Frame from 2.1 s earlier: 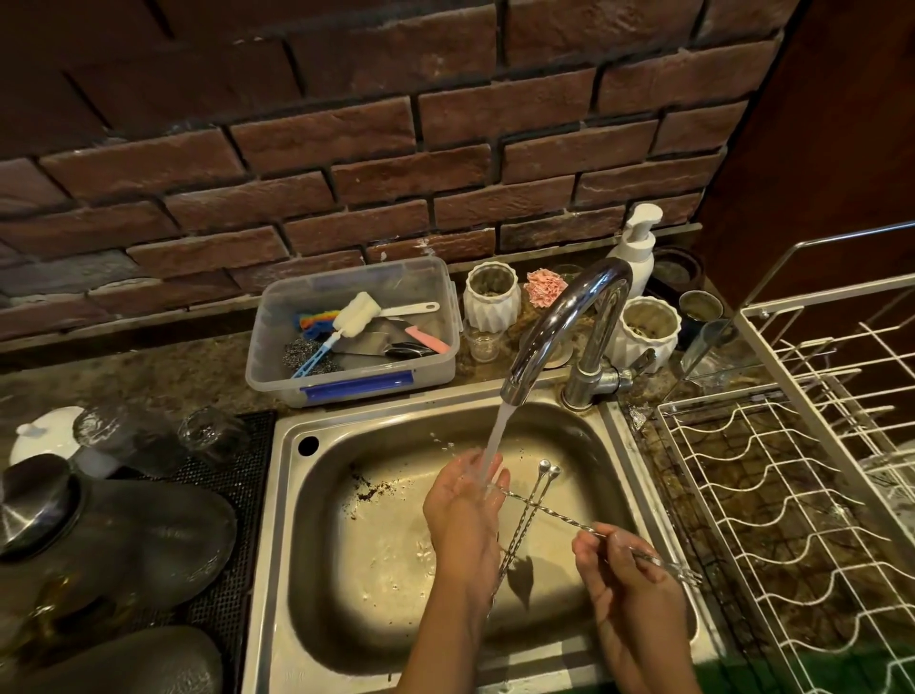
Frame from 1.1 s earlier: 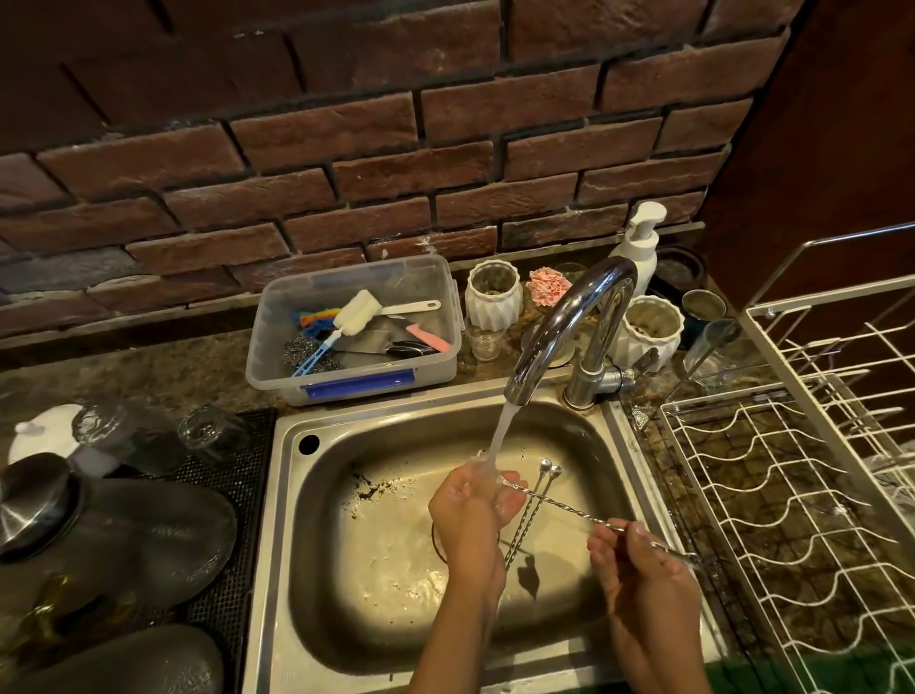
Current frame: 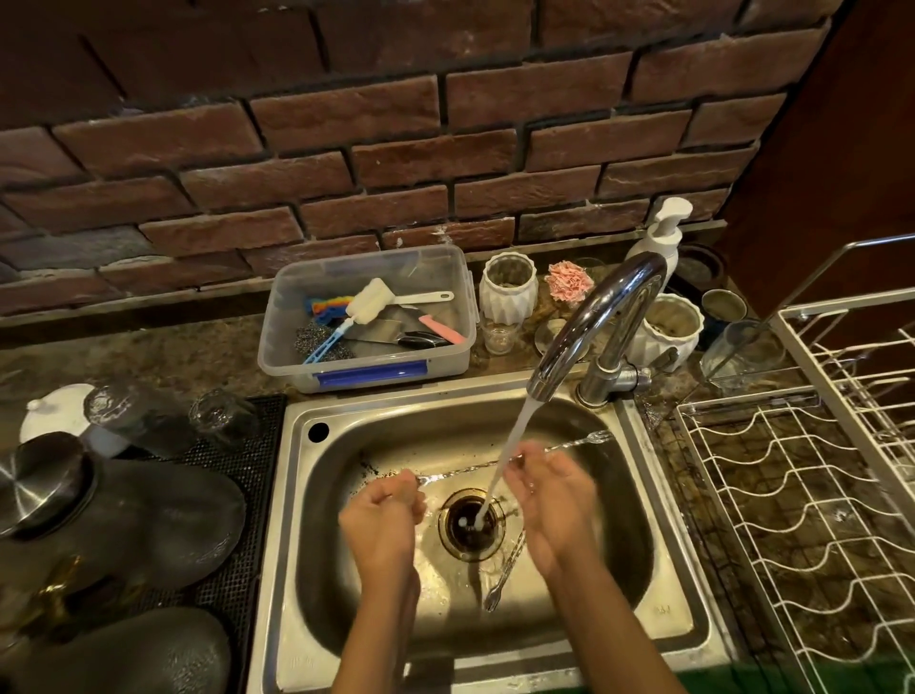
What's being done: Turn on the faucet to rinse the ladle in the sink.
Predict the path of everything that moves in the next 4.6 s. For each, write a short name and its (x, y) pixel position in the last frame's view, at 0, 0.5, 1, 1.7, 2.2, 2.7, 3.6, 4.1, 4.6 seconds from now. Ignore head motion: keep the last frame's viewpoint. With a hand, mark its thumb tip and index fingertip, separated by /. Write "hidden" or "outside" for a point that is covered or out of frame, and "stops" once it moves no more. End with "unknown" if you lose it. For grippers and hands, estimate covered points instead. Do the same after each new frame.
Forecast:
twisted metal bar spoon with fork end: (497, 462) (489, 475) (420, 491) (509, 474) (472, 474) (514, 468) (605, 478) (541, 470) (448, 487)
left hand: (412, 477)/(418, 482) (382, 503)/(389, 504) (307, 536)/(312, 532) (408, 505)/(415, 501) (463, 478)/(464, 474) (513, 464)/(514, 461) (516, 452)/(527, 445) (433, 478)/(449, 470) (348, 510)/(370, 498)
right hand: (519, 453)/(512, 454) (461, 479)/(454, 479) (505, 443)/(483, 451) (474, 478)/(462, 483) (522, 470)/(516, 466) (563, 473)/(554, 466) (655, 487)/(642, 481) (497, 466)/(486, 467) (523, 461)/(511, 460)

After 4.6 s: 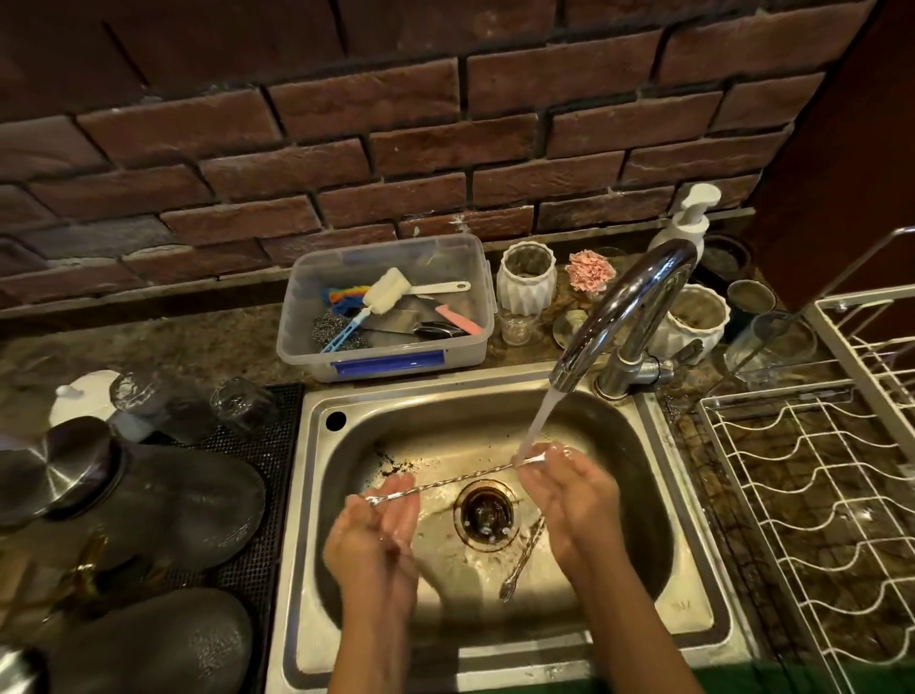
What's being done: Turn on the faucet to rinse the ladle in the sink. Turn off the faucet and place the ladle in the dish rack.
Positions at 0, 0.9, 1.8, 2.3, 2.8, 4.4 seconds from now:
twisted metal bar spoon with fork end: (465, 478) (526, 492) (549, 524) stops
left hand: (366, 499)/(387, 487) (523, 473)/(525, 480) (479, 536)/(485, 536) (473, 559)/(466, 534) (517, 665)/(481, 605) (511, 657)/(471, 599)
right hand: (542, 453)/(530, 452) (521, 527)/(512, 533) (541, 551)/(545, 546) (568, 539)/(558, 538) (616, 479)/(605, 471) (560, 519)/(562, 520)

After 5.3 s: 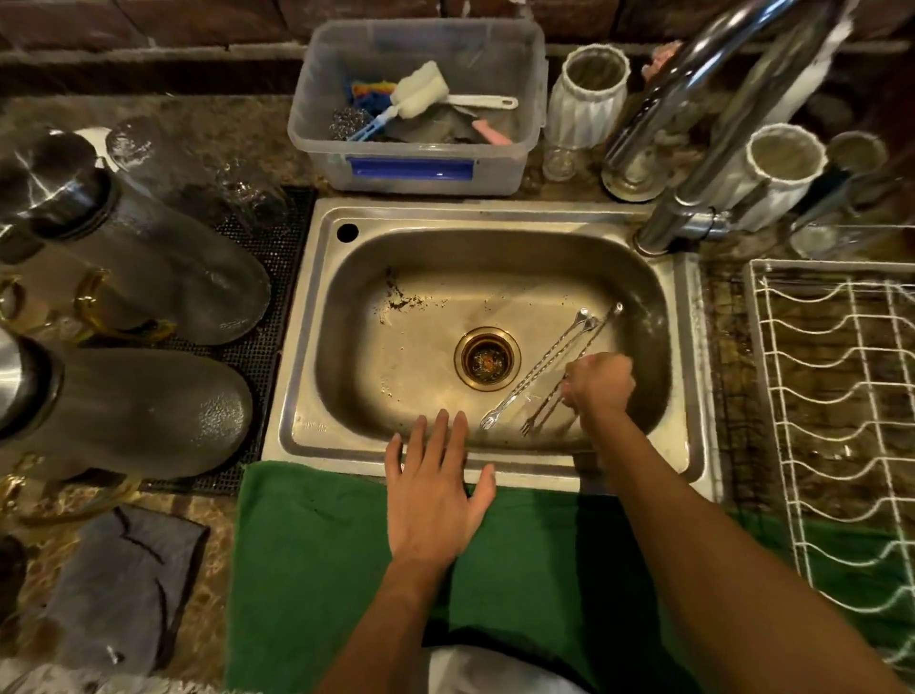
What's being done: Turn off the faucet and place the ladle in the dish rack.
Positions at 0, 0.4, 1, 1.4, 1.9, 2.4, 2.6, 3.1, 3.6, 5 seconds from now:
twisted metal bar spoon with fork end: (575, 369) (761, 428) outside outside outside outside stops
twisted metal bar spoon with fork end: (543, 371) (543, 371) (543, 371) (543, 371) (543, 371) (543, 371) (543, 371) (543, 371) (552, 365) outside
left hand: (485, 465)/(454, 419) (542, 463)/(509, 411) (711, 518)/(668, 448) (710, 516)/(670, 447) (707, 513)/(668, 447) (715, 516)/(672, 450) (717, 522)/(670, 458) (711, 516)/(676, 457) (699, 519)/(663, 439) (706, 513)/(666, 450)
right hand: (573, 370)/(571, 371) (768, 384)/(761, 401) outside outside outside outside outside (574, 344)/(574, 339) (547, 351)/(564, 351) outside

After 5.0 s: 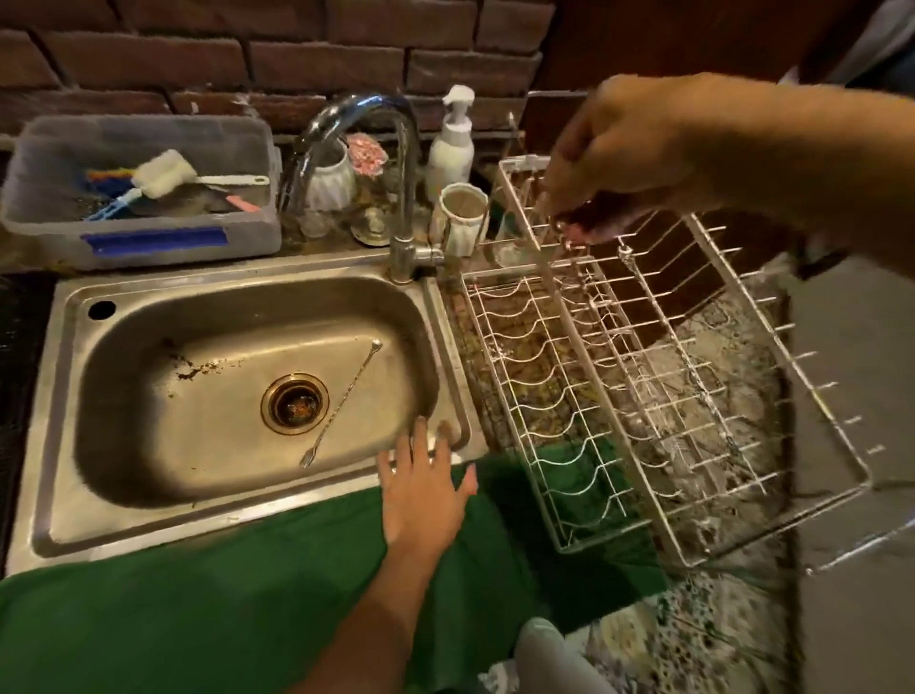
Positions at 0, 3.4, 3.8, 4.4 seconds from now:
twisted metal bar spoon with fork end: (560, 236) hidden (646, 346) (646, 346)
twisted metal bar spoon with fork end: (342, 402) hidden (362, 347) (660, 200)
left hand: (471, 465)/(440, 430) (454, 481)/(429, 446) (458, 482)/(426, 443) (460, 476)/(428, 436)

